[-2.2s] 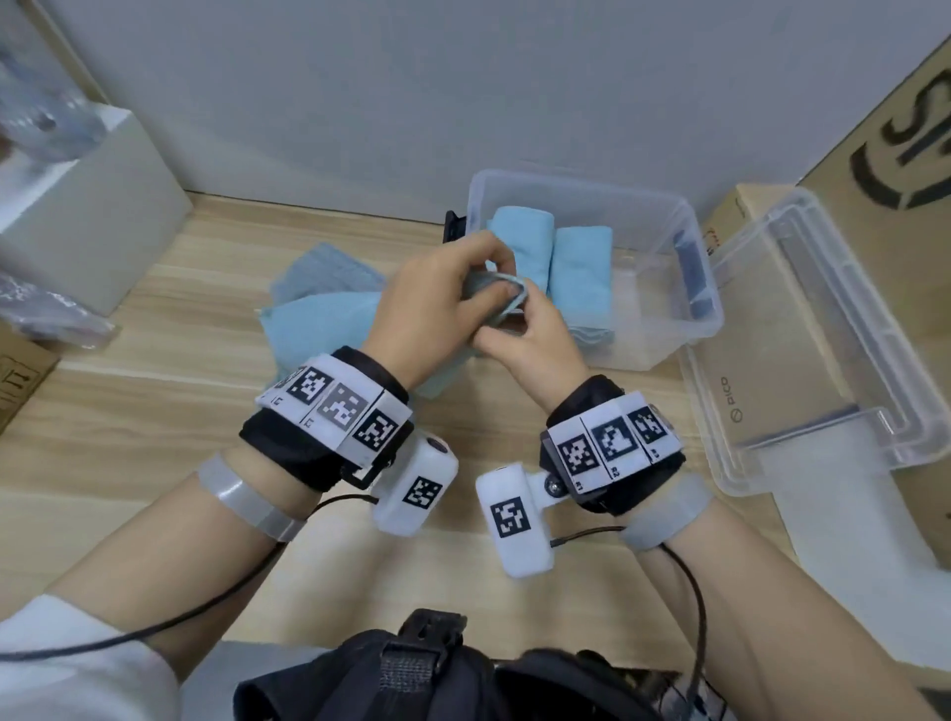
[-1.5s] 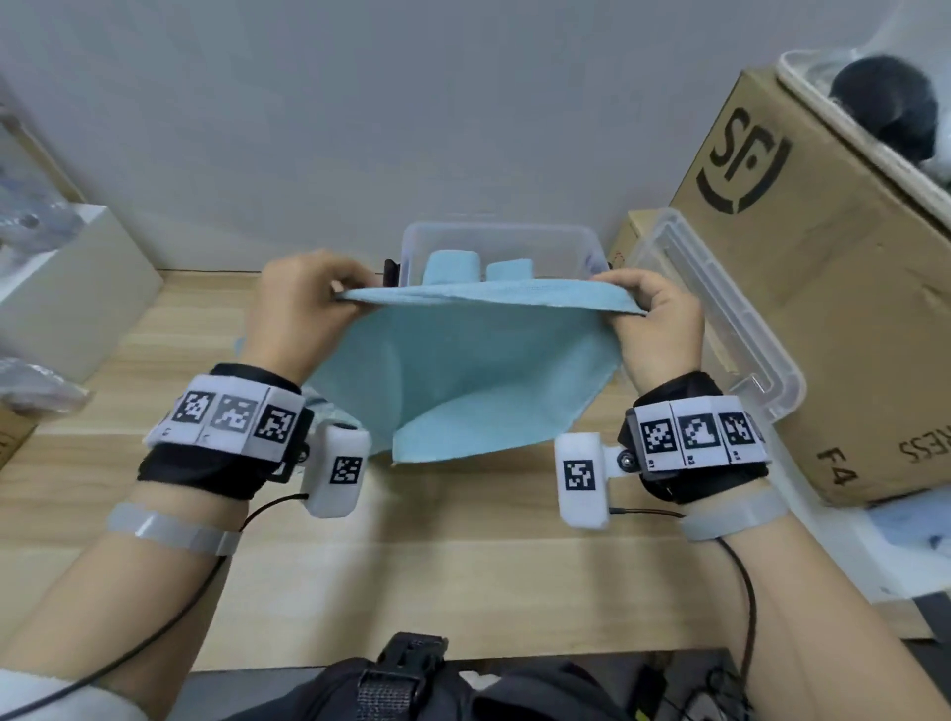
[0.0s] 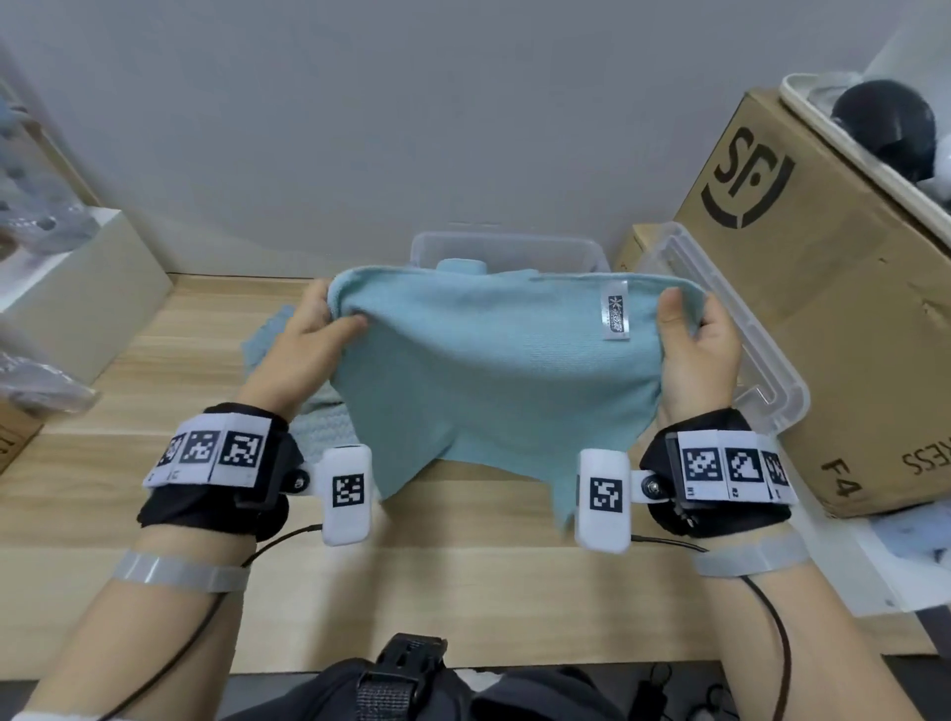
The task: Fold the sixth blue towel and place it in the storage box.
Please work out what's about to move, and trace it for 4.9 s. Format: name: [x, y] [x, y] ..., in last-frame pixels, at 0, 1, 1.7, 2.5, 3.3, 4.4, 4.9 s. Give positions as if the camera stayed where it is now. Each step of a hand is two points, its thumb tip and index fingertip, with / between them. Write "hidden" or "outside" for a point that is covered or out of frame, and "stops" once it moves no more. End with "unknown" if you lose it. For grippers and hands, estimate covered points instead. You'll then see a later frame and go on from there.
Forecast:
light blue towel: [498, 372] [481, 429] [481, 463] [483, 470] [486, 466] [481, 460] [502, 454]
left hand: [366, 317]/[366, 292] [376, 329]/[372, 319] [360, 468]/[372, 464] [368, 515]/[371, 467] [456, 513]/[445, 421] [338, 475]/[341, 469] [420, 465]/[417, 420]
right hand: [671, 276]/[660, 290] [632, 346]/[628, 332] [597, 458]/[596, 459] [598, 516]/[597, 485] [446, 501]/[454, 422] [412, 455]/[424, 446] [431, 424]/[418, 451]

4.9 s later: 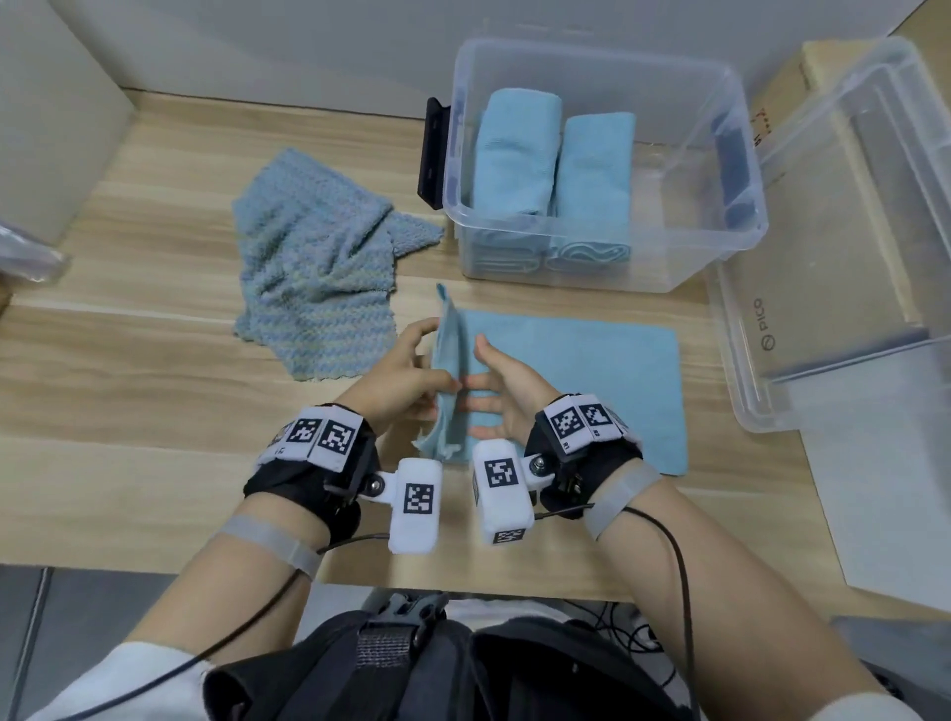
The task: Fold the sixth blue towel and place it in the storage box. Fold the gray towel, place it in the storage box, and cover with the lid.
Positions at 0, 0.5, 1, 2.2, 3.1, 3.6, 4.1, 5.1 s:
light blue towel: [557, 379] [563, 384] [584, 384] [587, 382] [567, 321] [630, 105] [588, 168] [598, 151]
left hand: [456, 385]/[454, 328] [492, 384]/[494, 354] [499, 377]/[509, 346] [570, 336]/[588, 341] [590, 270]/[600, 252] [471, 126]/[460, 99] [472, 149]/[469, 106] [292, 273]/[300, 253]
right hand: [472, 336]/[453, 362] [508, 368]/[515, 352] [504, 373]/[513, 355] [577, 385]/[580, 363] [586, 331]/[600, 283] [653, 105]/[651, 95] [616, 173]/[609, 200] [415, 275]/[405, 257]

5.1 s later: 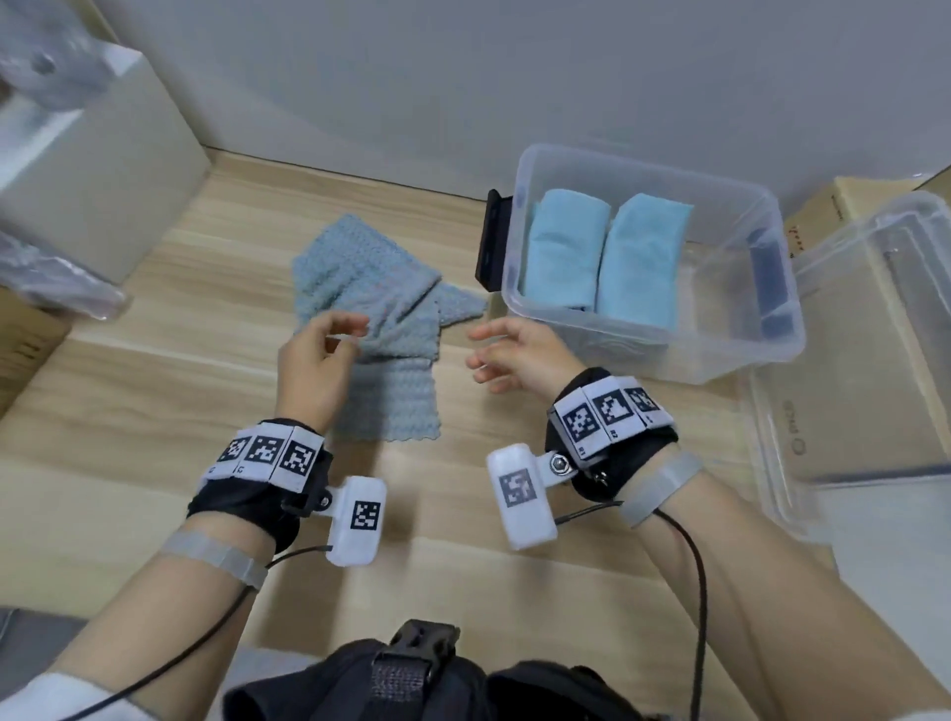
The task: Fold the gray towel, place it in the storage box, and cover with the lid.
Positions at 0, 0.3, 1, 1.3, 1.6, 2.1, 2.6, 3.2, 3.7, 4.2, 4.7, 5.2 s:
gray textured towel: [377, 320] [371, 326] [376, 302] [441, 330] [531, 401] [588, 357] [582, 445] [535, 449] [543, 454] [540, 454] stops
left hand: [354, 338]/[366, 321] [353, 422]/[351, 403] [309, 372]/[320, 348] [313, 323]/[324, 311] [339, 269]/[366, 216] [451, 299]/[458, 309] [458, 270]/[469, 283] [445, 444]/[444, 440] [445, 426]/[454, 418] [448, 480]/[425, 450] [440, 485]/[430, 445] [441, 496]/[410, 422]
right hand: [475, 355]/[468, 338] [417, 437]/[404, 403] [425, 369]/[425, 365] [534, 310]/[544, 305] [920, 229]/[905, 240] [815, 352]/[832, 350] [853, 333]/[869, 331] [663, 481]/[656, 477] [679, 474]/[686, 471] [664, 512]/[676, 507] [658, 527]/[670, 510] [653, 516]/[645, 482]

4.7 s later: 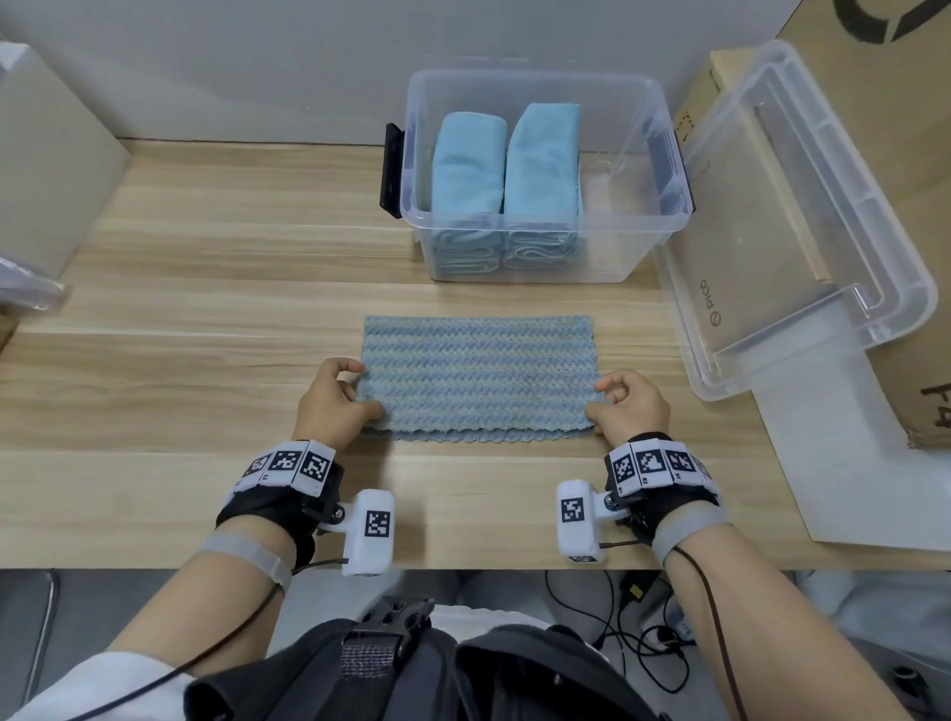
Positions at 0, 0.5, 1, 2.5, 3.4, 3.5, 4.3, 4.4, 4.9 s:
gray textured towel: [480, 376] [477, 379] [481, 369] [516, 367] [527, 371] [528, 371] [568, 359] [565, 338] [571, 176]
left hand: [382, 409]/[365, 373] [383, 417]/[348, 359] [387, 369]/[365, 369] [453, 371]/[446, 369] [492, 351]/[503, 352] [499, 350]/[507, 354] [579, 344]/[577, 341] [581, 322]/[576, 306] [552, 144]/[554, 146]
right hand: [588, 411]/[593, 392] [580, 401]/[568, 371] [416, 374]/[431, 349] [476, 378]/[481, 354] [531, 374]/[550, 343] [525, 372]/[544, 348] [569, 356]/[572, 343] [566, 337]/[573, 314] [573, 173]/[573, 151]

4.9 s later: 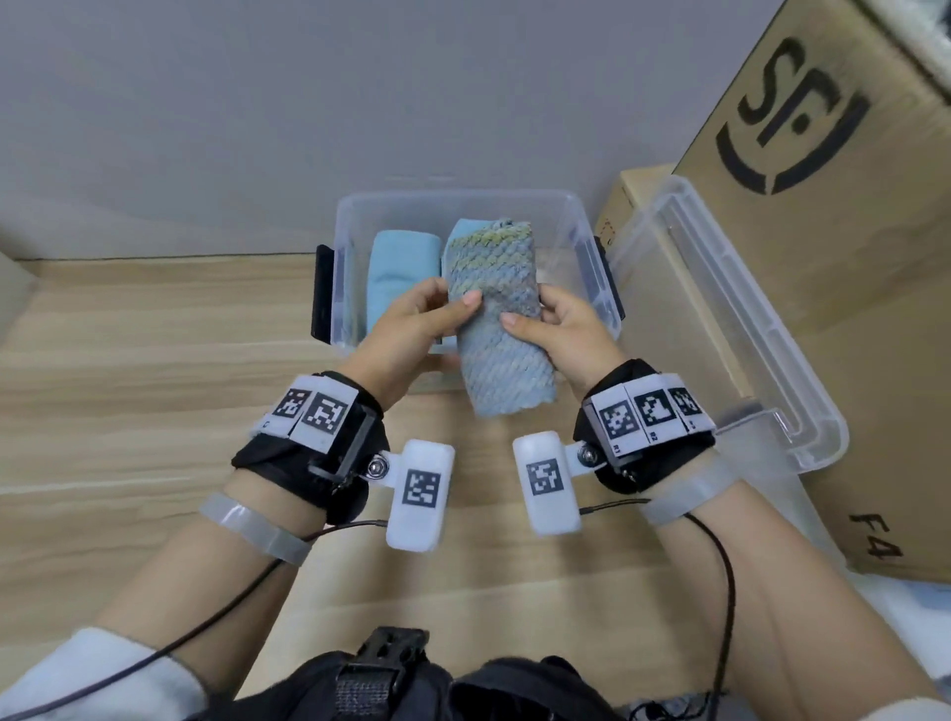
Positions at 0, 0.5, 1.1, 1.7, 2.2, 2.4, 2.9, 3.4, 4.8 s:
gray textured towel: [499, 317] [552, 280] [537, 304] stops
clear plastic lid: [721, 327] [721, 327] [721, 327] [721, 327] [708, 341] [678, 330] [636, 161] [491, 249] [465, 281]
left hand: [477, 296]/[480, 293] [430, 290]/[434, 298] [428, 293]/[433, 303] [427, 299]/[432, 308] [364, 331]/[340, 278] [365, 335]/[328, 291] [356, 343]/[329, 289] [283, 242]/[338, 262] [358, 278]/[329, 286]
right hand: [500, 317]/[499, 294] [570, 269]/[553, 269] [542, 303]/[542, 293] [532, 301]/[540, 297] [677, 298]/[702, 246] [700, 317]/[715, 251] [721, 158]/[712, 73] [515, 294]/[462, 282] [568, 278]/[620, 260]

